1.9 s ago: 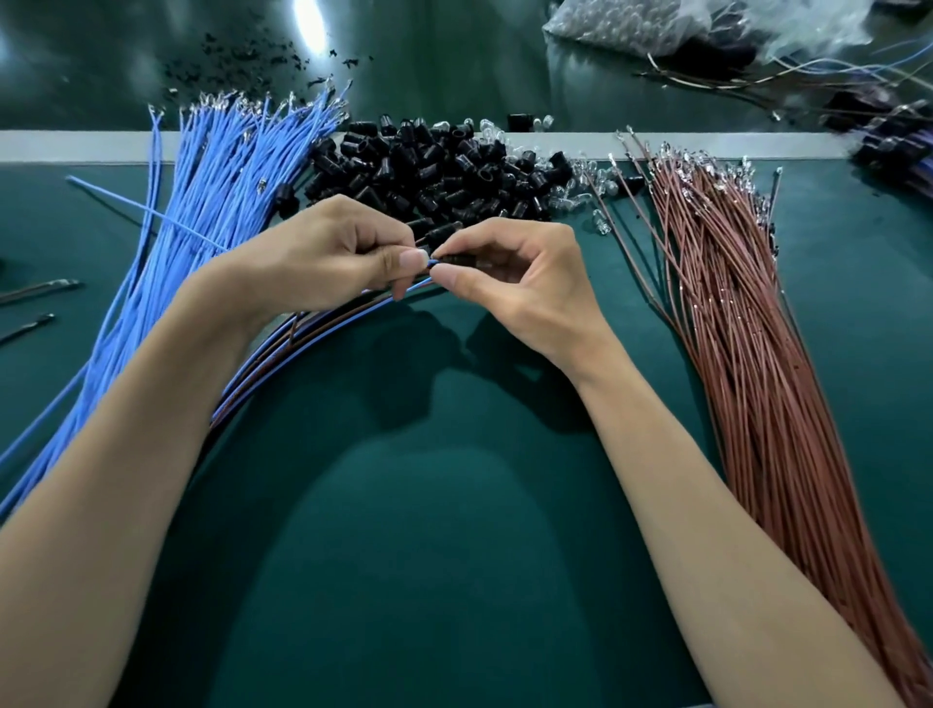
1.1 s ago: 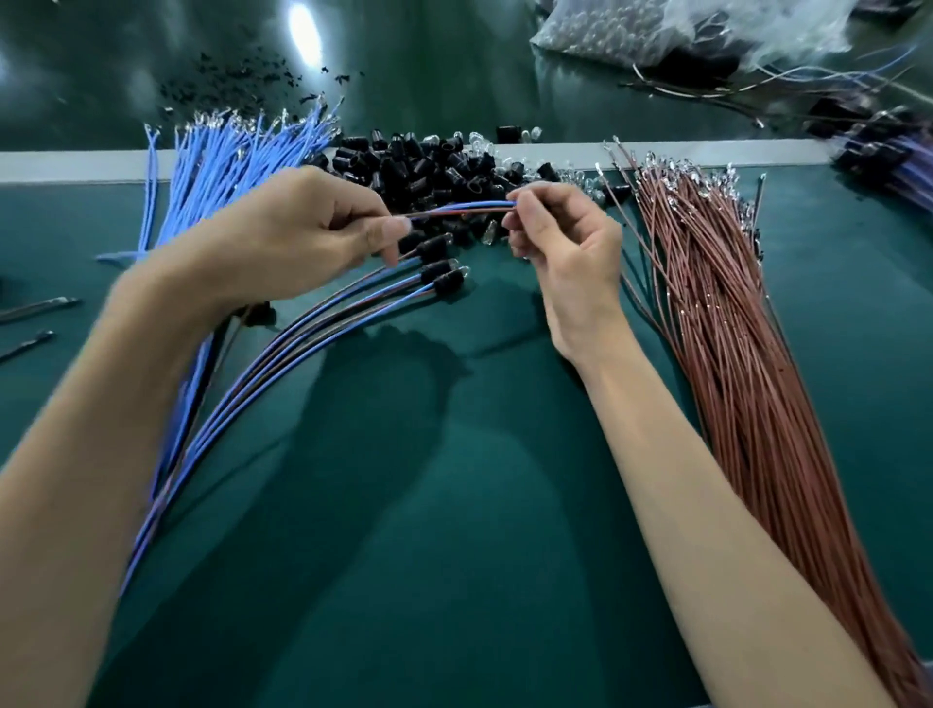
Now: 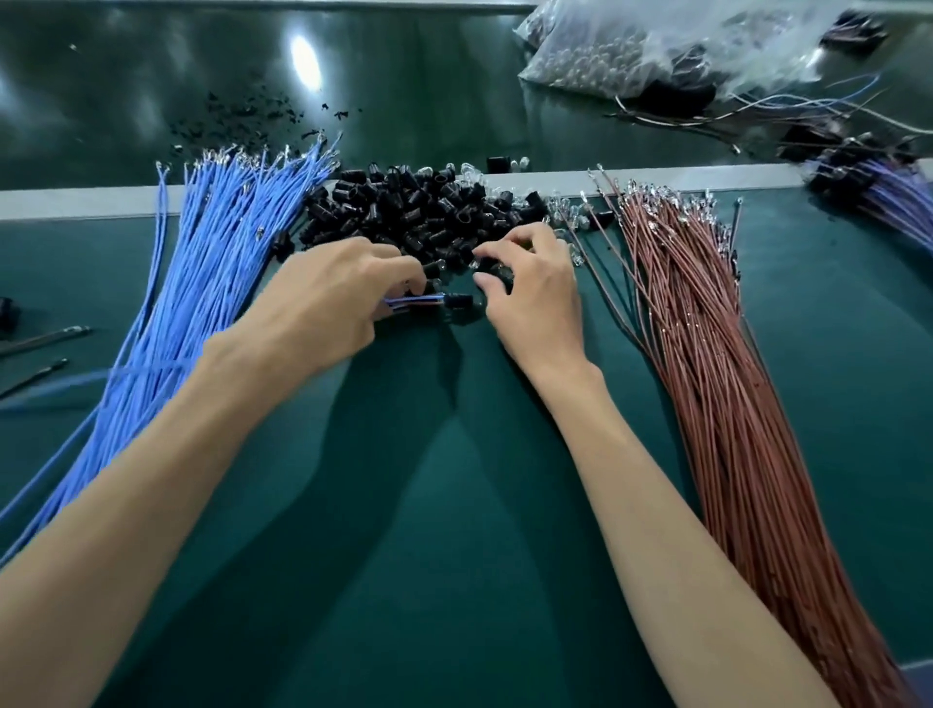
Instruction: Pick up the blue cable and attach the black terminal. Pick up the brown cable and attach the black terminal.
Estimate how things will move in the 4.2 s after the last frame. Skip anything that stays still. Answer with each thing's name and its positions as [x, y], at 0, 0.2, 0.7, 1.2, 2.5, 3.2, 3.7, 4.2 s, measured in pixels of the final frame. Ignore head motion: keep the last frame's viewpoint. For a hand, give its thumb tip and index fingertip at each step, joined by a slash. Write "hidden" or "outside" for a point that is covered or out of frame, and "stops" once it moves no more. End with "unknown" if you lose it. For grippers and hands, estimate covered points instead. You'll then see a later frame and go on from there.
brown cable: [612, 307] [612, 307] [612, 307] [582, 276] [415, 263] [400, 272] [495, 228] [520, 210]
left hand: [382, 296]/[421, 276] [409, 312]/[444, 266] [441, 280]/[435, 235] [438, 263]/[444, 235] [425, 252]/[428, 225] [411, 234]/[409, 219] [409, 247]/[420, 225] [424, 270]/[438, 234]
right hand: [483, 269]/[480, 247] [478, 261]/[479, 234] [454, 247]/[453, 234] [584, 283]/[612, 275] [569, 243]/[567, 228] [400, 322]/[402, 326] [474, 242]/[476, 232] [491, 232]/[499, 220]

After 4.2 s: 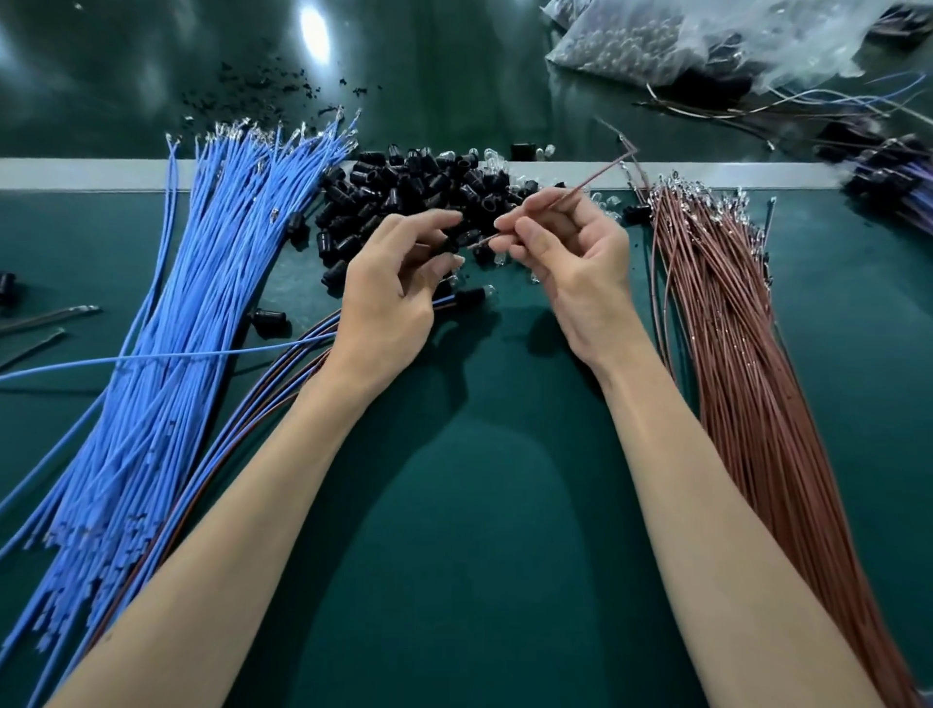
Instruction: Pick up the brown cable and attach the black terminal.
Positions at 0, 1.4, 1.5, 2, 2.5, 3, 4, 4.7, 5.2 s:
black terminal sleeve: hidden [479, 262] [482, 261] [483, 265] [499, 273] [486, 273] [464, 261] [470, 264] [456, 257]
brown cable: [553, 203] [564, 225] [564, 225] [563, 224] [568, 226] [567, 225] [568, 234] [567, 232] [560, 216]
left hand: [445, 262]/[462, 224] [489, 272]/[466, 263] [489, 268]/[469, 268] [471, 260]/[467, 273] [493, 273]/[475, 282] [467, 268]/[459, 284] [472, 267]/[460, 257] [481, 266]/[472, 257] [470, 255]/[456, 241]
right hand: [518, 225]/[528, 212] [485, 251]/[485, 252] [483, 252]/[486, 254] [489, 250]/[493, 252] [497, 260]/[496, 269] [490, 256]/[490, 261] [502, 237]/[481, 255] [498, 242]/[488, 245] [532, 213]/[524, 225]

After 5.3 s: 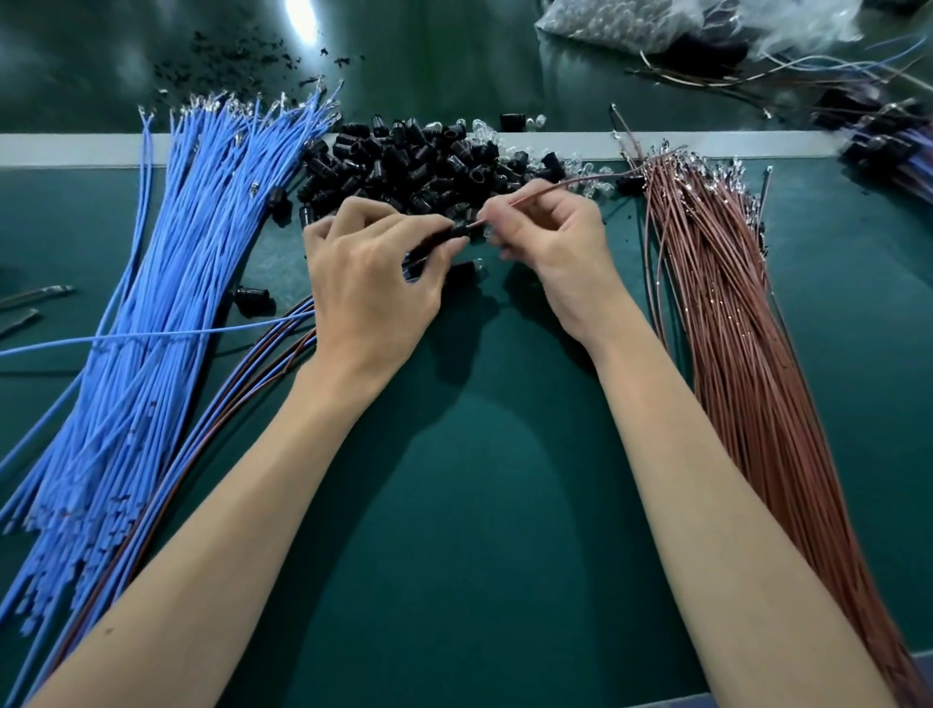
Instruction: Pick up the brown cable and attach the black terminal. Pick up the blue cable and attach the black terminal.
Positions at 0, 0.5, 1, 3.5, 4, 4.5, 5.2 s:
black terminal sleeve: [453, 231] [453, 230] [433, 228] hidden [420, 232] [413, 235] [405, 220]
brown cable: [554, 185] [568, 198] [529, 195] hidden [446, 227] [437, 230] [435, 205]
blue cable: hidden hidden hidden [226, 275] [453, 195] [486, 228] [512, 200]
left hand: [459, 231]/[447, 219] [448, 225]/[438, 221] [437, 222]/[427, 211] unknown
right hand: [487, 209]/[490, 219] [477, 220]/[480, 221] [512, 187]/[511, 193] [230, 294]/[240, 258] [473, 176]/[476, 189] [447, 220]/[441, 217] [485, 202]/[478, 206]

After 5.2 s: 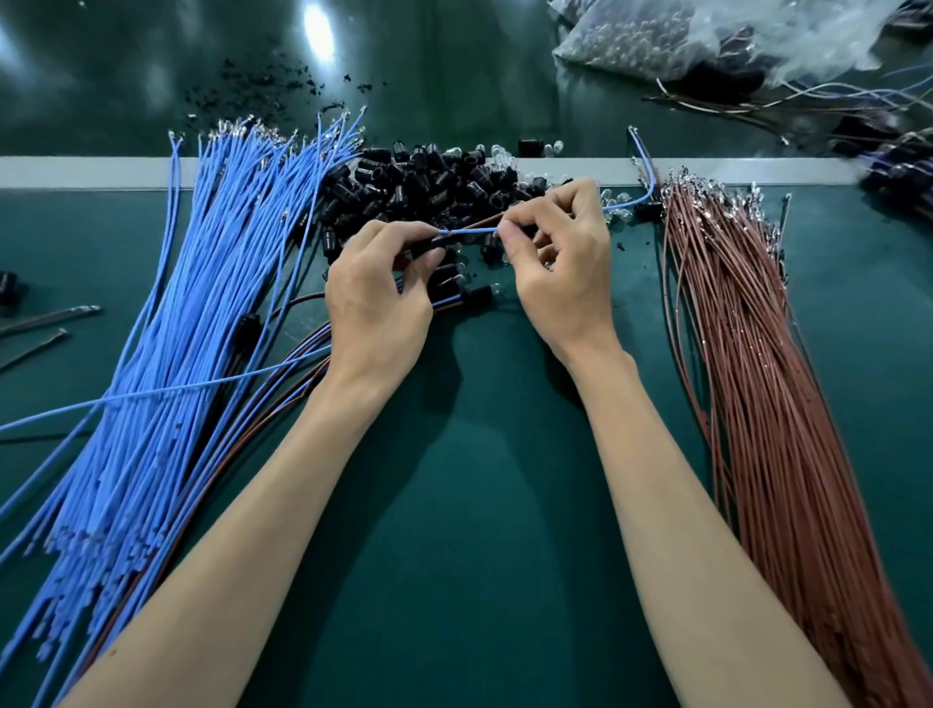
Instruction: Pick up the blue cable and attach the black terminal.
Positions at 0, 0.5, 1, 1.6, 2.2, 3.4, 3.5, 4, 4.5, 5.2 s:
black terminal sleeve: [426, 245] [430, 246] [439, 252] [439, 254] [440, 251] [438, 251] [437, 250] [426, 207] hidden hidden
brown cable: [455, 231] [453, 236] [462, 241] [463, 242] [456, 237] [460, 240] [457, 236] [441, 191] [461, 183] [474, 182]
blue cable: [532, 226] [526, 232] [494, 240] [487, 242] [486, 240] [463, 250] [458, 251] [450, 192] [466, 188] [479, 188]
left hand: [431, 245]/[432, 228] [431, 250]/[442, 230] [443, 252]/[446, 231] [451, 257]/[446, 236] [447, 251]/[441, 230] [443, 249]/[440, 230] [444, 248]/[441, 228] [433, 213]/[436, 209] [457, 194]/[456, 203] [474, 187]/[468, 192]
right hand: [504, 228]/[498, 232] [507, 238]/[497, 242] [516, 236]/[496, 237] [520, 239]/[498, 241] [481, 240]/[481, 228] [485, 248]/[474, 247] [481, 242]/[469, 240] [428, 264]/[425, 262] [419, 273]/[405, 282] [382, 316]/[373, 321]

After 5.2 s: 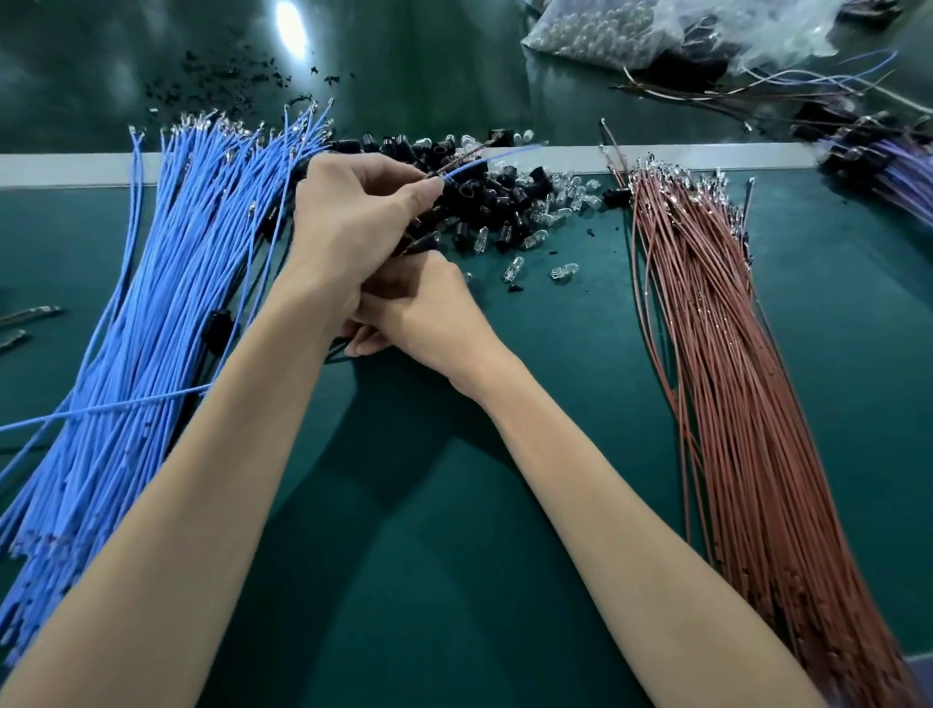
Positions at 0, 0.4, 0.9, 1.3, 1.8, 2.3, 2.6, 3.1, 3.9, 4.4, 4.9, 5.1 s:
brown cable: [442, 171] [438, 176] [455, 182] [442, 197] [430, 218] [434, 232] [445, 236] [447, 237] hidden hidden [452, 212] [453, 213]
blue cable: [448, 177] [445, 182] [462, 188] [445, 204] [435, 226] [437, 242] [448, 246] [451, 247] hidden hidden [453, 229] [455, 224]
small clear bulb: hidden hidden hidden hidden hidden [494, 222] [490, 223] [460, 231] [470, 216] stops
left hand: [443, 175]/[437, 181] [438, 185]/[433, 188] [452, 193]/[452, 188] [434, 206]/[439, 197] [421, 226]/[421, 226] [422, 238]/[426, 243] [435, 243]/[438, 248] [440, 245]/[435, 253] [465, 218]/[463, 215] [459, 207]/[464, 206] stops
right hand: [357, 308]/[347, 312] [354, 290]/[346, 298] [361, 307]/[356, 316] [507, 226]/[524, 210] [502, 241]/[510, 219] [517, 204]/[488, 220] [479, 222]/[479, 247] [458, 234]/[460, 231] [465, 226]/[461, 235] [457, 237]/[464, 227] [469, 215]/[470, 229] [470, 211]/[475, 224]

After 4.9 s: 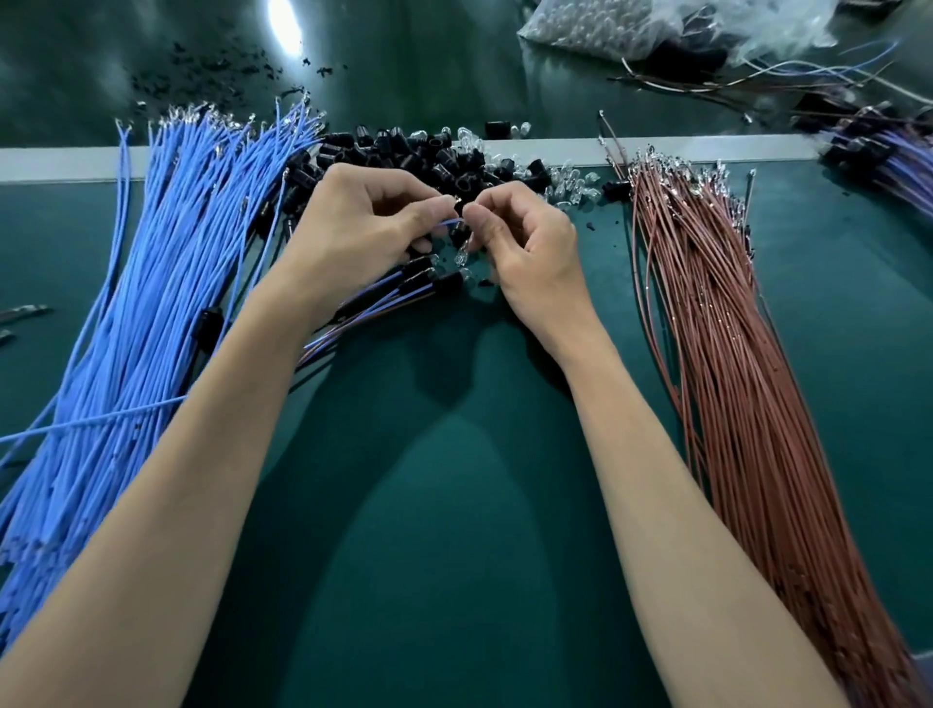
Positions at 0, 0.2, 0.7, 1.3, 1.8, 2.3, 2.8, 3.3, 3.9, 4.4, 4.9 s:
small clear bulb: [466, 205] [465, 204] [479, 184] hidden hidden [455, 220] [448, 222] [450, 222] [461, 212] stops
left hand: [451, 199]/[455, 209] [458, 198]/[459, 206] [482, 187]/[478, 179] [457, 227]/[455, 220] [448, 229]/[444, 224] [452, 233]/[446, 229] [448, 225]/[445, 228] [451, 227]/[445, 230] [466, 223]/[462, 203] [463, 214]/[456, 200] [460, 218]/[456, 205]
right hand: [467, 208]/[467, 222] [467, 204]/[473, 217] [484, 186]/[485, 197] [515, 211]/[488, 184] [484, 214]/[476, 203] [464, 230]/[459, 213] [452, 240]/[453, 214] [456, 240]/[459, 217] [468, 232]/[472, 213] [464, 229]/[470, 214] [470, 231]/[464, 217]

